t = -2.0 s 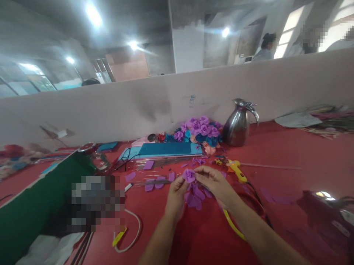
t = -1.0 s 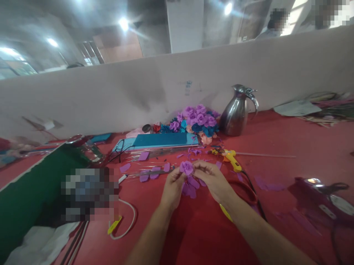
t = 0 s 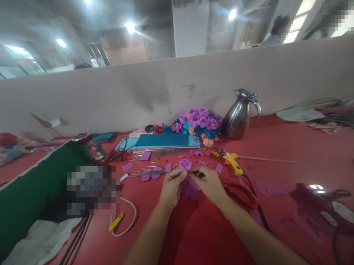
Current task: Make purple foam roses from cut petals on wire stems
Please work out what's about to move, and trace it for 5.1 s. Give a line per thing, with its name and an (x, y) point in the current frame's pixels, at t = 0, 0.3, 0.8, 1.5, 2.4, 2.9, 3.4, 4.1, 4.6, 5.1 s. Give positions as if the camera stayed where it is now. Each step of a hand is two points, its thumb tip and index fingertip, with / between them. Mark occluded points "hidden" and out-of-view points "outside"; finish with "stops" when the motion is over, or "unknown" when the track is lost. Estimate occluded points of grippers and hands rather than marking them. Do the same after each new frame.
purple foam rose on wire stem: (185, 165) (181, 161) (179, 167) (161, 158) (129, 156) (135, 160) (138, 161) (133, 163) stops
purple foam petal: (157, 173) (157, 173) (157, 173) (157, 173) (157, 173) (157, 173) (157, 173) (157, 173) (149, 178) (152, 163)
purple foam petal: hidden hidden hidden (190, 189) (186, 191) (156, 173) (155, 176) hidden hidden (155, 176)
left hand: (188, 173)/(188, 172) (186, 172)/(185, 173) (187, 176)/(184, 173) (169, 164)/(168, 164) (137, 159)/(138, 165) (142, 163)/(142, 168) (145, 164)/(143, 169) (139, 167)/(138, 171) stops
right hand: (190, 174)/(186, 173) (190, 173)/(186, 173) (188, 178)/(182, 180) (200, 181)/(195, 183) (186, 183)/(183, 186) (159, 179)/(159, 181) (159, 178)/(158, 179) (151, 177)/(148, 179) (149, 175)/(148, 177) (153, 162)/(152, 163)

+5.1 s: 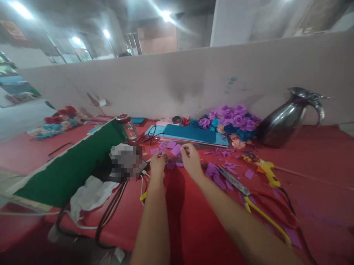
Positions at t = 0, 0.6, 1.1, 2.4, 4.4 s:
purple foam rose on wire stem: (162, 148) (206, 155) (193, 153) hidden (200, 145)
yellow hot glue gun: (267, 170) (267, 170) (267, 170) (267, 162) (255, 153)
purple foam petal: (176, 150) (227, 166) (234, 165) hidden (214, 152)
left hand: (166, 151)/(165, 154) (221, 171)/(215, 167) (198, 165)/(197, 160) unknown
right hand: (181, 149)/(179, 150) (221, 168)/(222, 166) (228, 165)/(227, 167) (262, 169)/(268, 172) (246, 160)/(250, 161)

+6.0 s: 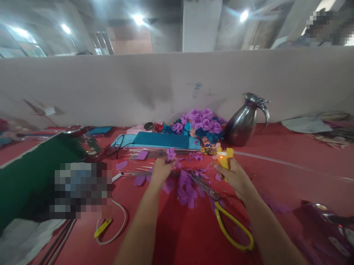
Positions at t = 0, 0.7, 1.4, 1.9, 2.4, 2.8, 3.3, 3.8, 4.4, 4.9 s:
purple foam rose on wire stem: (171, 154) (178, 155) (178, 156) (178, 156) (169, 149) (180, 156) (184, 162) (186, 159) (192, 160) (194, 165)
yellow hot glue gun: (223, 158) (206, 160) (200, 162) (202, 160) (229, 159) (231, 163) (236, 166) stops
purple foam petal: (178, 165) (182, 163) (181, 162) (182, 163) (178, 157) (187, 170) (194, 171) (204, 163) stops
left hand: (177, 162)/(176, 159) (177, 163)/(177, 162) (176, 163)/(176, 164) (175, 163)/(176, 163) (174, 157)/(174, 157) (186, 167)/(183, 164) (190, 176)/(187, 175) (189, 168)/(185, 171) (194, 172)/(192, 170) (196, 175)/(196, 171)
right hand: (215, 162)/(218, 162) (204, 165)/(206, 176) (199, 166)/(201, 174) (201, 165)/(202, 172) (225, 156)/(222, 164) (225, 162)/(225, 162) (198, 170)/(195, 176) (209, 162)/(207, 165) (206, 163)/(207, 165) (205, 163)/(203, 171)

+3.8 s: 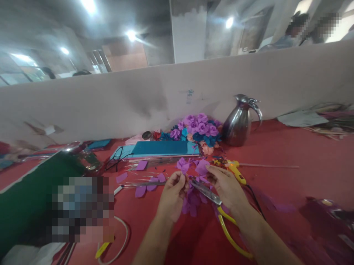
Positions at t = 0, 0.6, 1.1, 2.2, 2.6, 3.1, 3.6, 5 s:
purple foam rose on wire stem: (183, 166) (190, 166) (192, 171) (192, 173) (191, 173) (191, 174) (192, 174) (194, 175)
left hand: (187, 175)/(184, 178) (193, 178)/(191, 177) (196, 181)/(196, 177) (193, 182)/(193, 179) (193, 181)/(192, 179) (191, 182)/(191, 179) (191, 182)/(191, 180) (191, 184)/(191, 181)
right hand: (206, 167)/(206, 170) (204, 168)/(205, 170) (202, 169)/(202, 176) (197, 173)/(194, 177) (198, 178)/(193, 178) (192, 178)/(190, 175) (192, 179)/(189, 181) (193, 181)/(191, 179)

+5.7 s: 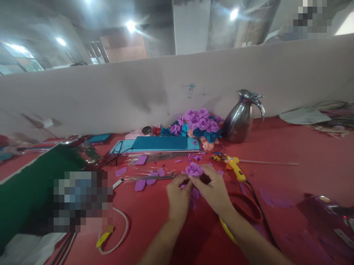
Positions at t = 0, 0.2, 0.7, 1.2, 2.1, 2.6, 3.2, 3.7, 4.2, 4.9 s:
purple foam rose on wire stem: (194, 170) (193, 168) (185, 163) (185, 167) (185, 165) (190, 166) (190, 165) (189, 165) (192, 163) (189, 171)
left hand: (194, 180)/(196, 180) (194, 178)/(195, 177) (194, 177)/(189, 172) (190, 174)/(188, 172) (187, 173)/(184, 170) (190, 175)/(187, 174) (189, 173)/(188, 172) (188, 173)/(187, 173) (189, 174)/(189, 172) (190, 175)/(190, 182)

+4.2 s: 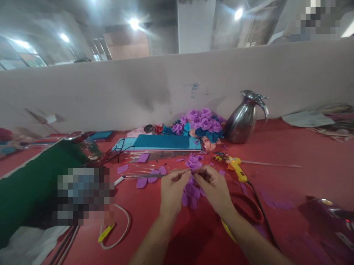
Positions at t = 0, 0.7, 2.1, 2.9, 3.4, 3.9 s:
purple foam rose on wire stem: (194, 162) (191, 170) (190, 171) (189, 171) (196, 178) (196, 178)
left hand: (192, 173)/(192, 171) (192, 174)/(192, 181) (189, 174)/(189, 170) (190, 173)/(190, 171) unknown
right hand: (194, 174)/(194, 175) (194, 176)/(189, 174) (198, 174)/(198, 180) (196, 177)/(199, 182) (203, 169)/(200, 169) (200, 170)/(199, 173)

